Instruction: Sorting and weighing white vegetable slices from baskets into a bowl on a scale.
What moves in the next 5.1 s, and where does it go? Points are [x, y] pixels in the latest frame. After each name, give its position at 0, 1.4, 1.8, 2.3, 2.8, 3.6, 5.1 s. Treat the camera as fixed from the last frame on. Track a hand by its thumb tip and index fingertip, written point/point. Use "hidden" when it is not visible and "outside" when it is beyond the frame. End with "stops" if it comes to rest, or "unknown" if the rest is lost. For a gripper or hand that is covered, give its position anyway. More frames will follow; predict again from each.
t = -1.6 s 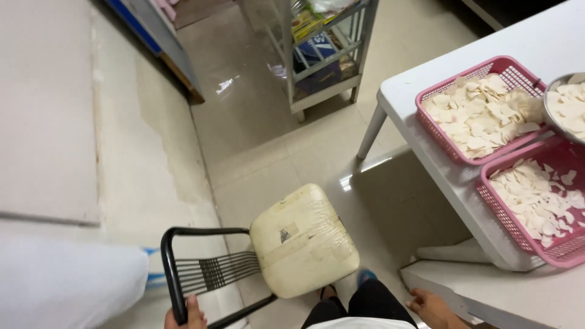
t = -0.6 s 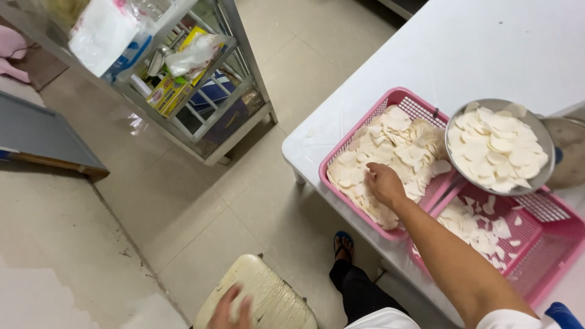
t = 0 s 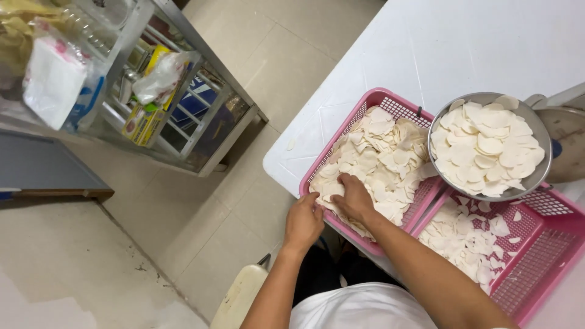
handful of white vegetable slices: hidden [384, 185] [404, 184] [420, 182] [466, 173] [487, 158] [487, 204]
left hand: [321, 208]/[319, 194] [392, 188]/[387, 175] [418, 188]/[408, 168] [436, 181]/[437, 169] [472, 166]/[468, 160] [488, 152]/[480, 152] [509, 206]/[507, 199]
right hand: [332, 198]/[338, 184] [429, 193]/[430, 184] [434, 185]/[442, 172] [475, 176]/[474, 173] [479, 168]/[488, 160] [539, 144]/[557, 149] [507, 213]/[506, 208]

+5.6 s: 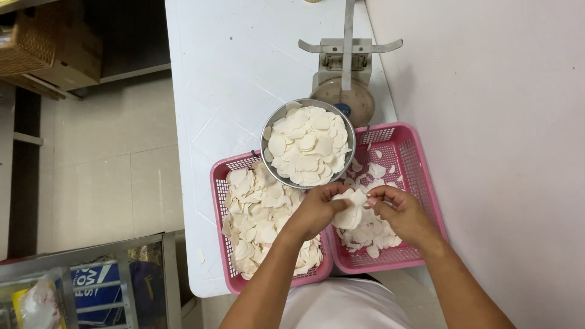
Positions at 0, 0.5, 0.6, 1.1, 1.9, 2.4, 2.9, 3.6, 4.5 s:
handful of white vegetable slices: [349, 209] [351, 208] [351, 208] [319, 203] [325, 200] [313, 191] [332, 194] [294, 168] [298, 166]
left hand: [352, 200]/[354, 196] [356, 207]/[350, 199] [356, 204]/[351, 199] [323, 193]/[321, 191] [327, 191]/[327, 187] [316, 188]/[312, 178] [340, 188]/[333, 185] [287, 165]/[281, 160] [301, 162]/[298, 161]
right hand: [368, 201]/[367, 195] [365, 214]/[368, 194] [359, 208]/[361, 201] [325, 152]/[327, 149] [344, 198]/[344, 178] [318, 200]/[319, 187] [332, 201]/[336, 196] [312, 149]/[322, 160] [310, 161]/[317, 148]

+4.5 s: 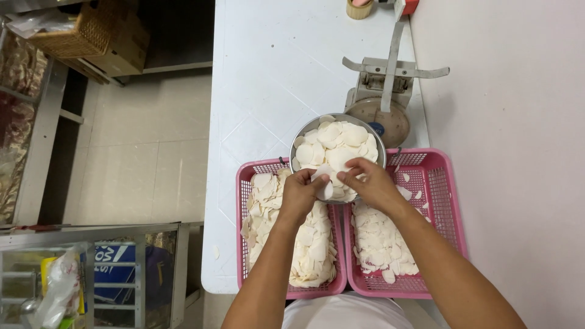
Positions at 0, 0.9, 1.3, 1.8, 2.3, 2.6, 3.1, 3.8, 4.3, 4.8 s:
handful of white vegetable slices: hidden hidden hidden hidden hidden hidden [280, 223] [340, 193] [344, 157] [343, 157]
left hand: [329, 176]/[326, 174] [333, 185]/[325, 172] [325, 236]/[329, 229] [258, 246]/[257, 238] [232, 245]/[237, 236] [224, 244]/[230, 236] [272, 232]/[270, 220] [323, 196]/[324, 179] [321, 157]/[315, 160] [316, 165]/[317, 156]
right hand: [339, 177]/[347, 164] [345, 185]/[343, 176] [373, 231]/[368, 228] [296, 228]/[291, 212] [271, 204]/[258, 191] [276, 198]/[270, 189] [278, 233]/[275, 230] [344, 192]/[344, 186] [357, 160]/[366, 147] [360, 145]/[361, 143]

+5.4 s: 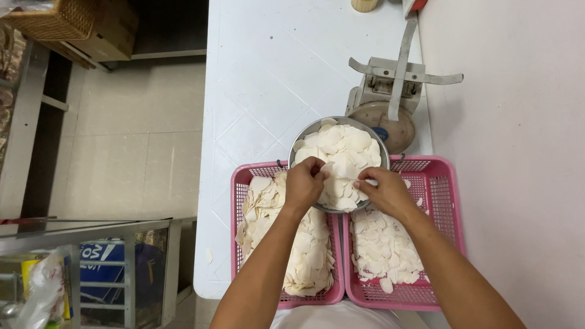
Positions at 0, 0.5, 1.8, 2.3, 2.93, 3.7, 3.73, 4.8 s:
handful of white vegetable slices: hidden hidden hidden [301, 270] [297, 244] [363, 253] [366, 255] [410, 259]
left hand: [326, 172]/[325, 169] [312, 175]/[311, 166] [289, 259]/[291, 248] [295, 273]/[298, 265] [285, 235]/[287, 232] [358, 252]/[362, 239] [361, 251]/[365, 240] [402, 265]/[404, 248]
right hand: [357, 186]/[356, 180] [347, 187]/[350, 184] [311, 273]/[313, 247] [299, 284]/[298, 267] [303, 240]/[302, 231] [394, 252]/[391, 247] [395, 254]/[391, 248] [415, 256]/[411, 249]

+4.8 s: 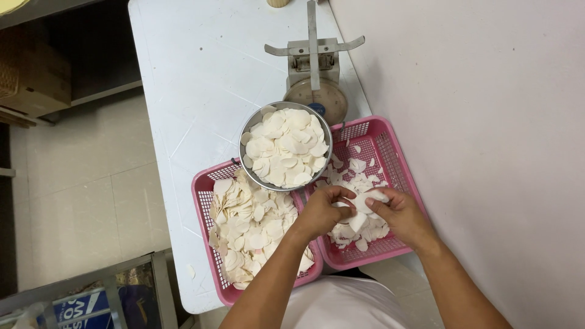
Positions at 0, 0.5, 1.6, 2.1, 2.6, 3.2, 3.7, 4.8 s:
handful of white vegetable slices: [362, 207] [334, 204] [287, 174] [292, 154] hidden hidden hidden hidden
left hand: [356, 214]/[356, 200] [333, 201]/[334, 188] [286, 173]/[283, 160] [286, 159]/[277, 143] [263, 238]/[261, 228] [286, 266]/[279, 254] [283, 262]/[284, 260] [295, 252]/[287, 242]
right hand: [364, 203]/[361, 198] [366, 207]/[367, 189] [300, 160]/[302, 155] [300, 150]/[306, 137] [294, 242]/[288, 227] [298, 255]/[285, 244] [328, 268]/[320, 249] [310, 247]/[306, 234]

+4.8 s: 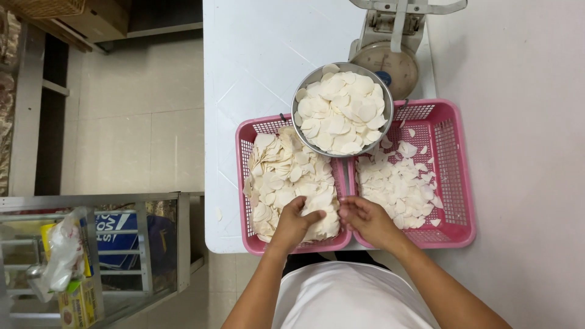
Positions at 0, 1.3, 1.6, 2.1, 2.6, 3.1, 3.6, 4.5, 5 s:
handful of white vegetable slices: [321, 214] [387, 179] [391, 180] [375, 168] [364, 173] [349, 175] [324, 181] [332, 180] [329, 158]
left hand: [326, 215]/[319, 204] [399, 183]/[394, 167] [409, 189]/[400, 166] [393, 181]/[382, 160] [383, 181]/[371, 163] [365, 180]/[354, 164] [335, 183]/[324, 168] [344, 185]/[333, 170] [347, 165]/[334, 146]
right hand: [343, 213]/[341, 201] [414, 179]/[411, 174] [416, 176]/[409, 175] [439, 186]/[435, 178] [429, 186]/[430, 177] [428, 176]/[428, 174] [404, 191]/[404, 180] [415, 208]/[422, 206] [365, 131]/[366, 125]

